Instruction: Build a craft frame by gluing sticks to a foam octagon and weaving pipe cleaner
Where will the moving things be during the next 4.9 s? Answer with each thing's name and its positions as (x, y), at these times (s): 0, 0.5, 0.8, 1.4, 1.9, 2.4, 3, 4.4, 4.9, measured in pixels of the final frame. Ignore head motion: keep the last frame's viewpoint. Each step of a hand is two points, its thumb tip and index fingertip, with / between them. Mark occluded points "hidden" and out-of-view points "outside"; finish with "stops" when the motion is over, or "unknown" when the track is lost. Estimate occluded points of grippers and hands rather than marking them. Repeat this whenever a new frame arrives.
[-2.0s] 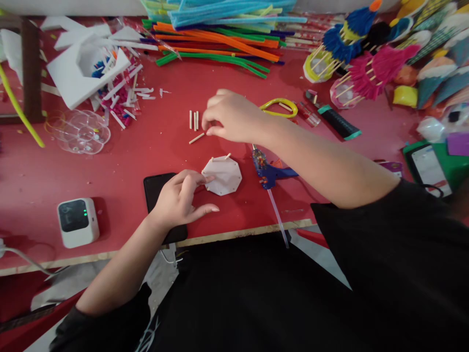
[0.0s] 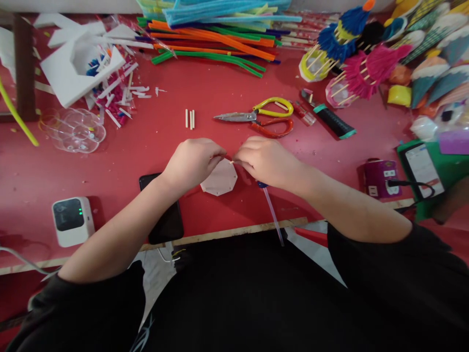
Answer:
left hand: (219, 157)/(223, 159) (214, 156)/(223, 159) (215, 156)/(221, 160) (213, 158)/(218, 163) (215, 157)/(228, 138) (196, 167)/(202, 150) (187, 169)/(196, 161) (194, 187)/(197, 171) (195, 188)/(199, 170)
right hand: (239, 159)/(237, 168) (239, 159)/(233, 167) (240, 160)/(230, 165) (228, 160)/(225, 168) (278, 64)/(270, 65) (234, 126)/(225, 121) (218, 154)/(221, 155) (234, 163)/(234, 166) (234, 163)/(234, 167)

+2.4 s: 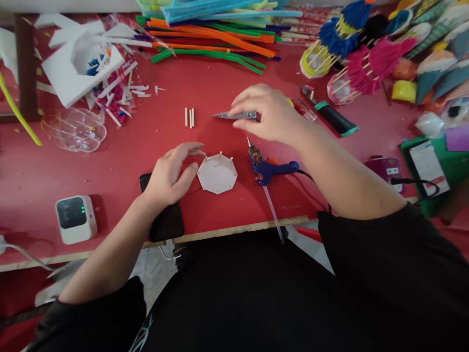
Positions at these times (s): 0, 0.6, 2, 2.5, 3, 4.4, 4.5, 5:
blue hot glue gun: (267, 168) (267, 168) (267, 168) (267, 168) (267, 168) (285, 157) (288, 160) (272, 167)
left hand: (196, 165)/(202, 148) (187, 167)/(196, 159) (194, 186)/(197, 169) (195, 186)/(199, 169) (192, 181)/(201, 170) (205, 202)/(183, 172) (210, 205)/(187, 165) (218, 201)/(199, 161)
right hand: (234, 124)/(225, 119) (218, 152)/(221, 153) (234, 161)/(233, 164) (234, 162)/(234, 165) (237, 161)/(233, 161) (285, 169)/(279, 157) (287, 170)/(280, 160) (277, 174)/(272, 173)

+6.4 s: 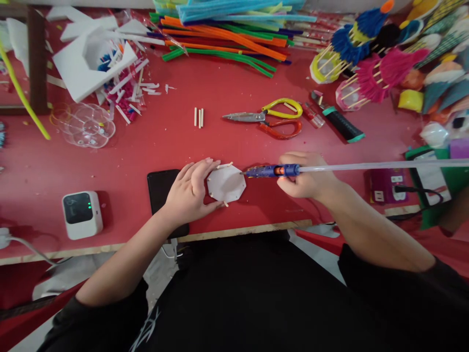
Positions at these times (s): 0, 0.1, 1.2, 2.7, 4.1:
blue hot glue gun: (275, 171) (275, 172) (275, 178) (277, 185) (276, 185)
right hand: (282, 177)/(293, 174) (282, 177)/(292, 174) (281, 183)/(286, 181) (284, 190)/(288, 188) (285, 190)/(292, 190)

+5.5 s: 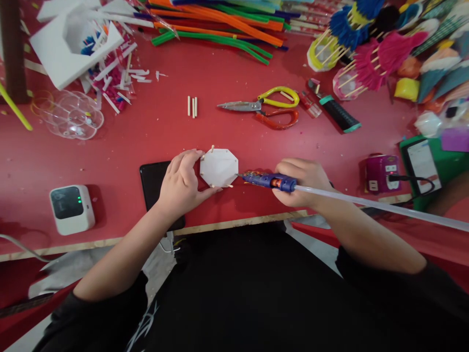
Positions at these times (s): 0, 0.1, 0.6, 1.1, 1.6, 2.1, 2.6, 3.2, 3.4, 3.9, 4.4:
white foam octagon: (219, 168) (219, 168) (219, 168) (219, 168) (219, 168) (219, 167) (220, 168) (218, 166) (213, 161) stops
blue hot glue gun: (270, 181) (270, 180) (269, 182) (270, 181) (270, 180) (273, 181) (270, 180) (280, 154) (274, 151) stops
short wooden stick: (213, 149) (213, 149) (212, 148) (213, 148) (212, 148) (213, 148) (212, 147) (208, 147) (201, 144) stops
left hand: (219, 189)/(204, 152) (219, 189)/(204, 152) (220, 190)/(204, 152) (220, 189)/(204, 152) (220, 190)/(204, 152) (220, 189)/(205, 153) (221, 189)/(204, 152) (218, 188)/(201, 152) (217, 184)/(194, 149) stops
right hand: (278, 186)/(283, 183) (279, 186)/(282, 184) (278, 186)/(286, 182) (276, 185)/(275, 181) (277, 185)/(279, 182) (279, 185)/(278, 183) (277, 185)/(277, 182) (285, 162)/(280, 150) (297, 154)/(279, 144) (215, 110)/(208, 114) (195, 111)/(196, 112)

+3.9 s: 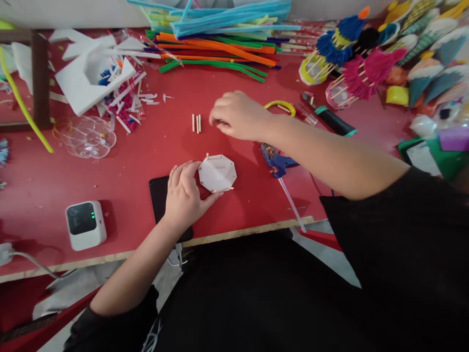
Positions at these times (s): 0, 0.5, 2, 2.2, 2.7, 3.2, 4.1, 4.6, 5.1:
short wooden stick: (200, 123) (197, 123) (251, 96) (248, 109) (230, 149) (229, 151) stops
right hand: (218, 125)/(212, 129) (200, 127)/(200, 127) (240, 114)/(236, 116) (237, 129)/(235, 124) (231, 150)/(226, 153) (230, 152)/(226, 155) stops

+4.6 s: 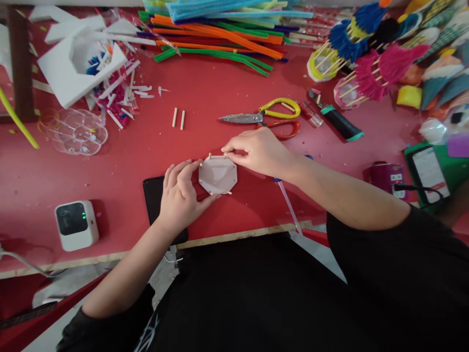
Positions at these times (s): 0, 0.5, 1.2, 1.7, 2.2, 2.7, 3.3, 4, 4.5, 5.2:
short wooden stick: (182, 119) (182, 119) (182, 119) (182, 121) (224, 127) (239, 162) (238, 162) (237, 164) stops
right hand: (226, 153)/(221, 156) (228, 154)/(222, 157) (228, 156)/(223, 160) (186, 125)/(180, 123) (225, 129)/(224, 131) (244, 163)/(236, 167) (240, 163)/(238, 165) (241, 165)/(238, 168) stops

